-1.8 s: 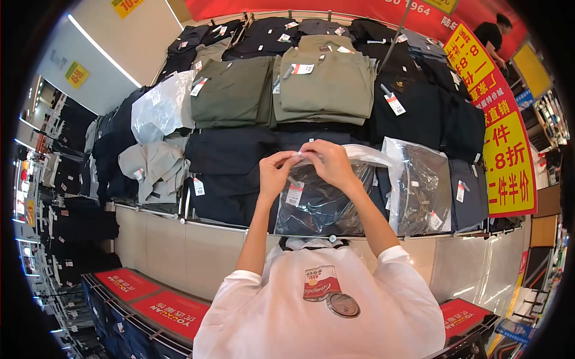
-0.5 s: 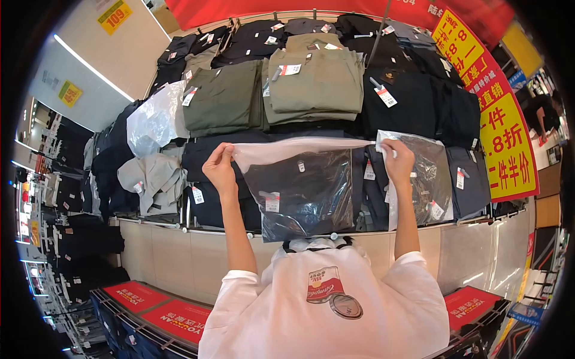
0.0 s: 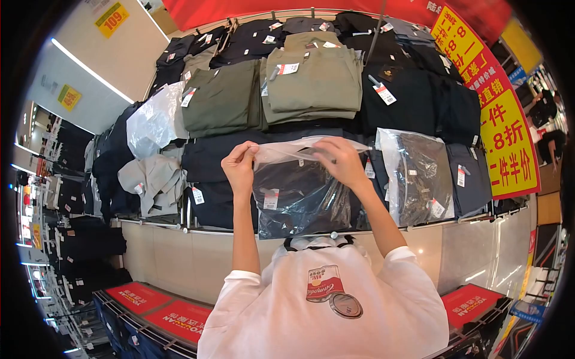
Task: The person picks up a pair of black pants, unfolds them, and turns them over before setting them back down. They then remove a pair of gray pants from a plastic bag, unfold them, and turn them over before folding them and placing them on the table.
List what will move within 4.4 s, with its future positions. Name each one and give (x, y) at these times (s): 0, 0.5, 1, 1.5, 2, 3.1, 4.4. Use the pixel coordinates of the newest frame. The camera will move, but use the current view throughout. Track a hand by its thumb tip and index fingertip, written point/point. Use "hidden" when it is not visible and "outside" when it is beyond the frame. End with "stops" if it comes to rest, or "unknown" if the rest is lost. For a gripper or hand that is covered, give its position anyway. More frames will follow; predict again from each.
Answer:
clear plastic bag: (304, 187) (299, 190) (298, 186) (299, 190) (300, 189) (309, 185) (326, 162)
black pants: (303, 197) (297, 200) (298, 200) (303, 200) (302, 198) (306, 193) (304, 167)
left hand: (256, 146)/(255, 144) (254, 157)/(251, 151) (285, 183)/(278, 192) (281, 199)/(283, 206) (276, 203)/(278, 203) (269, 218)/(267, 211) (259, 184)/(271, 184)
right hand: (318, 155)/(320, 145) (306, 176)/(307, 172) (305, 206)/(307, 203) (291, 170)/(290, 165) (295, 171)/(292, 150) (311, 188)/(314, 172) (348, 160)/(349, 151)

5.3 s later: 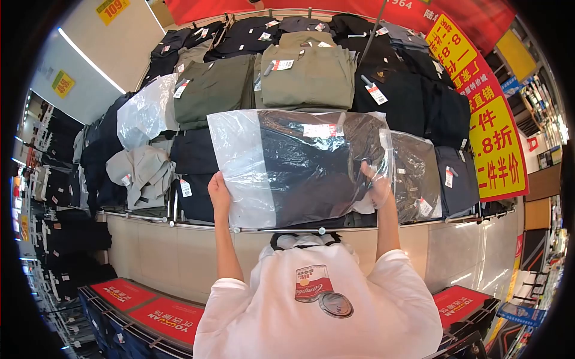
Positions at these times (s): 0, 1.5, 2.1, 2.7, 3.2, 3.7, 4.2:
clear plastic bag: (299, 167) (246, 173) (244, 127) (196, 90) (211, 106) stops
black pants: (316, 167) (381, 168) (375, 159) (375, 161) (377, 159) (331, 154) (310, 155)
left hand: (219, 172)/(229, 176) (179, 183)/(186, 180) (198, 114)/(196, 105) (148, 118)/(147, 117) (185, 151)/(178, 152) (254, 157)/(258, 149) (273, 169)/(270, 157)
right hand: (362, 166)/(364, 158) (399, 163)/(405, 155) (396, 163)/(401, 157) (393, 164)/(399, 159) (395, 161)/(401, 157) (377, 154)/(382, 139) (354, 147)/(355, 143)

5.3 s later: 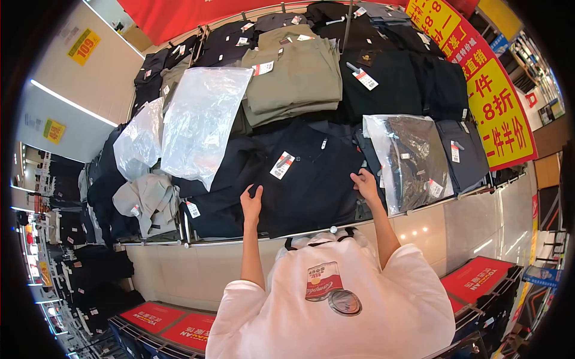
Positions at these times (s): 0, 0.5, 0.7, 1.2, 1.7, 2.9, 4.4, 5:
black pants: (310, 180) (322, 177) (327, 176) (335, 175) (334, 172) (331, 148) (292, 181) (285, 176)
left hand: (261, 186)/(256, 185) (268, 209)/(269, 213) (277, 216)/(274, 218) (300, 185)/(295, 179) (301, 179)/(298, 178) (255, 149)/(258, 158) (236, 185)/(244, 186) (213, 196)/(224, 189)
right hand: (351, 175)/(355, 177) (375, 155)/(376, 155) (383, 149)/(381, 139) (387, 151)/(387, 134) (393, 146)/(388, 132) (413, 131)/(410, 121) (304, 198)/(318, 155) (334, 170)/(331, 153)

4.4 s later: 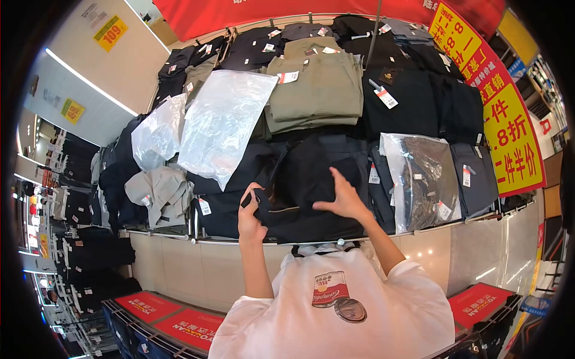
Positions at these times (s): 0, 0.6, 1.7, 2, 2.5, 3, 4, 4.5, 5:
black pants: (307, 190) (301, 184) (341, 190) (337, 190) (322, 186) (309, 220) (289, 133) (273, 175) (265, 165)
left hand: (253, 188)/(260, 190) (230, 196)/(241, 191) (288, 178)/(294, 182) (265, 168)/(276, 162) (251, 163)/(260, 163) (307, 188)/(310, 182) (154, 136)/(156, 122) (162, 148)/(166, 141) (143, 155)/(151, 157)
right hand: (316, 208)/(334, 168) (348, 184)/(347, 167) (394, 181)/(386, 176) (398, 183)/(392, 176) (392, 167)/(392, 154) (322, 194)/(306, 178) (423, 90)/(424, 84) (345, 196)/(348, 169) (398, 151)/(390, 137)

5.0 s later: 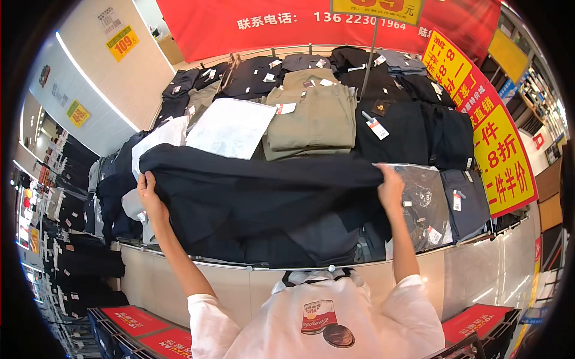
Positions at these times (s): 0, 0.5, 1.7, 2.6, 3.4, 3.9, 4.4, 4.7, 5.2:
black pants: (261, 190) (264, 175) (321, 189) (327, 195) (323, 201) (338, 196) (323, 204) (324, 209) (337, 192)
left hand: (147, 169)/(154, 173) (153, 162)/(159, 159) (271, 191)/(265, 182) (274, 163)/(276, 160) (286, 181)/(270, 155) (288, 214)/(287, 204) (274, 193)/(278, 187) (280, 189)/(283, 182) (330, 203)/(330, 184)
right hand: (387, 179)/(380, 166) (397, 159)/(389, 145) (372, 190)/(364, 183) (374, 188)/(380, 178) (362, 148)/(357, 147) (385, 145)/(372, 142) (377, 168)/(376, 167) (357, 191)/(373, 170) (352, 208)/(357, 202)

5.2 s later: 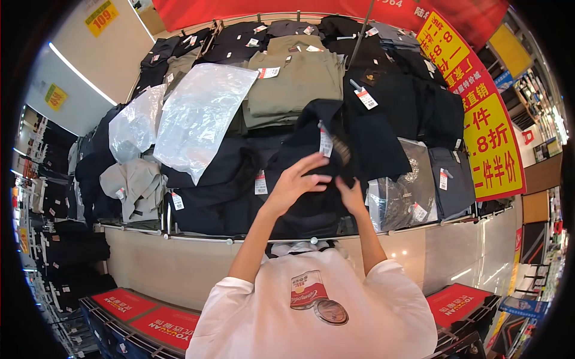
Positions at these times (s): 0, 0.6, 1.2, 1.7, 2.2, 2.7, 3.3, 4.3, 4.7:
black pants: (322, 162) (355, 177) (304, 151) (289, 150) (277, 171) (335, 168) (298, 143) (294, 174) (293, 170)
left hand: (315, 173)/(314, 153) (309, 190)/(301, 162) (227, 103)/(223, 99) (212, 114)/(203, 116) (329, 176)/(330, 163) (278, 186)/(275, 169) (185, 119)/(193, 100) (268, 213)/(270, 206) (236, 213)/(234, 201)
right hand: (336, 179)/(342, 173) (415, 187)/(396, 172) (411, 148)/(406, 144) (408, 134)/(403, 133) (316, 191)/(318, 169) (397, 167)/(385, 159) (415, 146)/(398, 136) (267, 203)/(272, 181) (278, 205)/(278, 189)

